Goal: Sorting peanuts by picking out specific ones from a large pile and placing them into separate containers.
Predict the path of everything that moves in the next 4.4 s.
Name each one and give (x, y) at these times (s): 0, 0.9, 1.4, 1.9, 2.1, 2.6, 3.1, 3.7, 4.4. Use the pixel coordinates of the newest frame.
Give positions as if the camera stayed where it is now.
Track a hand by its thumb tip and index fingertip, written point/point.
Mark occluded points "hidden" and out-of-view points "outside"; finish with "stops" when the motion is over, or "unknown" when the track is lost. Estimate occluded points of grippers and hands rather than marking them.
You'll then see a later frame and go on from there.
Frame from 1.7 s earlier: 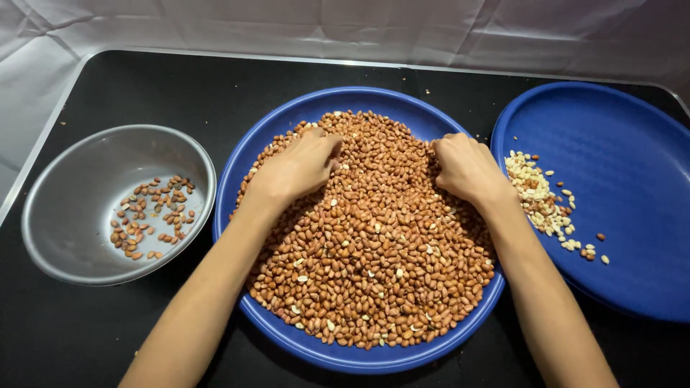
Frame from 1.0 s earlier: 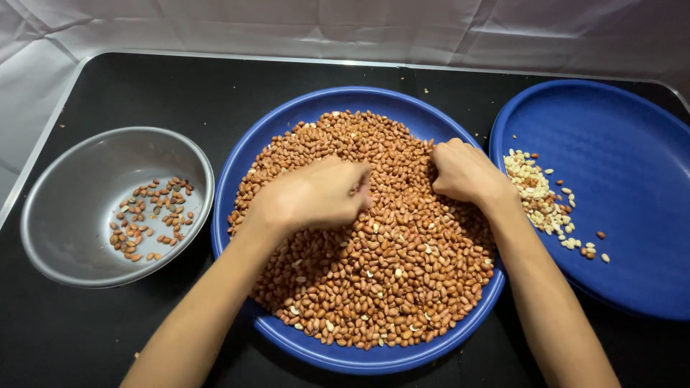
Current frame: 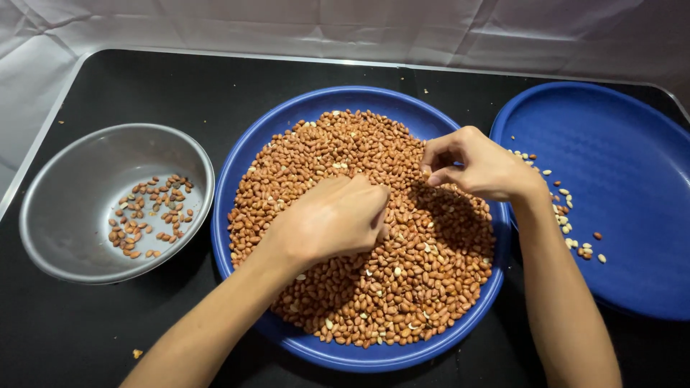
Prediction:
pale peanut piece: (425, 174) (448, 169) (508, 137) hidden hidden hidden hidden hidden hidden
pale peanut piece: hidden hidden hidden (398, 171) (425, 162) (481, 144) hidden hidden hidden
small bunch of pale peanuts: hidden hidden hidden hidden hidden hidden hidden (358, 184) (364, 168)
left hand: (365, 214)/(372, 225) (394, 216)/(383, 218) (362, 158)/(349, 173) (379, 164)/(385, 164) (388, 167)/(392, 164) (381, 155)/(375, 163) (350, 154)/(354, 167) (360, 170)/(378, 149) (369, 178)/(391, 145)
right hand: (425, 181)/(428, 184) (467, 175)/(455, 184) (533, 148)/(508, 145) (402, 172)/(408, 183) (400, 172)/(406, 184) (485, 149)/(487, 159) (518, 146)/(505, 148) (394, 186)/(395, 182) (377, 185)/(372, 172)

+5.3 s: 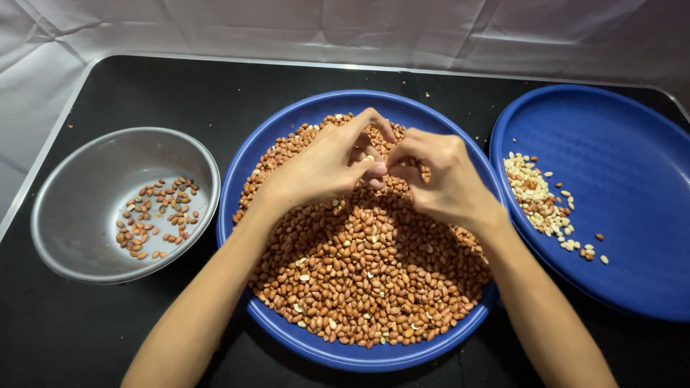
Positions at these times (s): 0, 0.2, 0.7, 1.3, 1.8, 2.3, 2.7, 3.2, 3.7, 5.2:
left hand: (384, 172)/(392, 144) (363, 165)/(374, 162) (359, 179)/(364, 191) (383, 169)/(383, 150) (386, 171)/(384, 155) (370, 159)/(369, 156) (374, 163)/(363, 161) (383, 182)/(390, 172) (342, 218)/(346, 214) (351, 247)/(376, 237)
right hand: (390, 169)/(391, 173) (484, 156)/(462, 156) (552, 151)/(521, 151) (387, 174)/(381, 173) (393, 171)/(390, 181) (539, 160)/(530, 161) (465, 171)/(456, 164) (416, 196)/(409, 202) (431, 243)/(434, 250) (416, 257)/(404, 260)

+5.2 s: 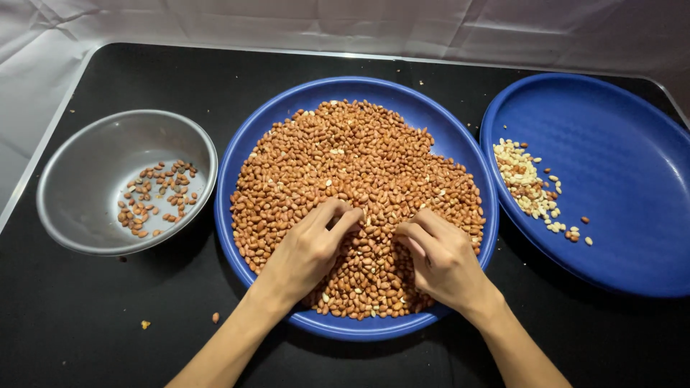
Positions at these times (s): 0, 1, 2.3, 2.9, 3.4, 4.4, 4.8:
left hand: (343, 225)/(366, 214) (372, 256)/(379, 241) (347, 243)/(367, 230) (332, 254)/(363, 239) (333, 254)/(364, 234) (349, 255)/(365, 249) (353, 278)/(387, 247)
right hand: (405, 234)/(394, 236) (395, 253)/(386, 245) (454, 223)/(454, 229) (452, 244)/(443, 249) (445, 246)/(442, 252) (444, 247)/(443, 252) (434, 243)/(431, 245)

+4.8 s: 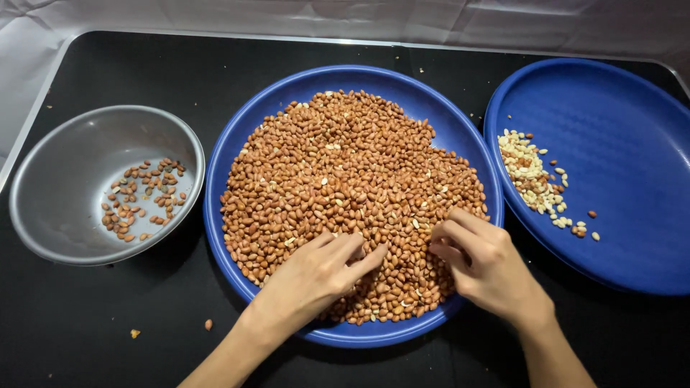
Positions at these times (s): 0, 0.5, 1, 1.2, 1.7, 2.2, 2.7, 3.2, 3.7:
left hand: (351, 281)/(386, 248) (360, 268)/(375, 246) (357, 261)/(372, 248) (328, 236)/(348, 226) (302, 241)/(339, 221) (310, 264)/(334, 249) (321, 264)/(345, 246) (332, 269)/(354, 250) (331, 267)/(360, 244)
right hand: (435, 244)/(433, 246) (415, 272)/(387, 248) (408, 266)/(389, 266) (402, 270)/(383, 270) (504, 178)/(501, 177) (502, 179)/(496, 172) (405, 254)/(372, 247) (408, 260)/(376, 248) (389, 249)/(386, 246)

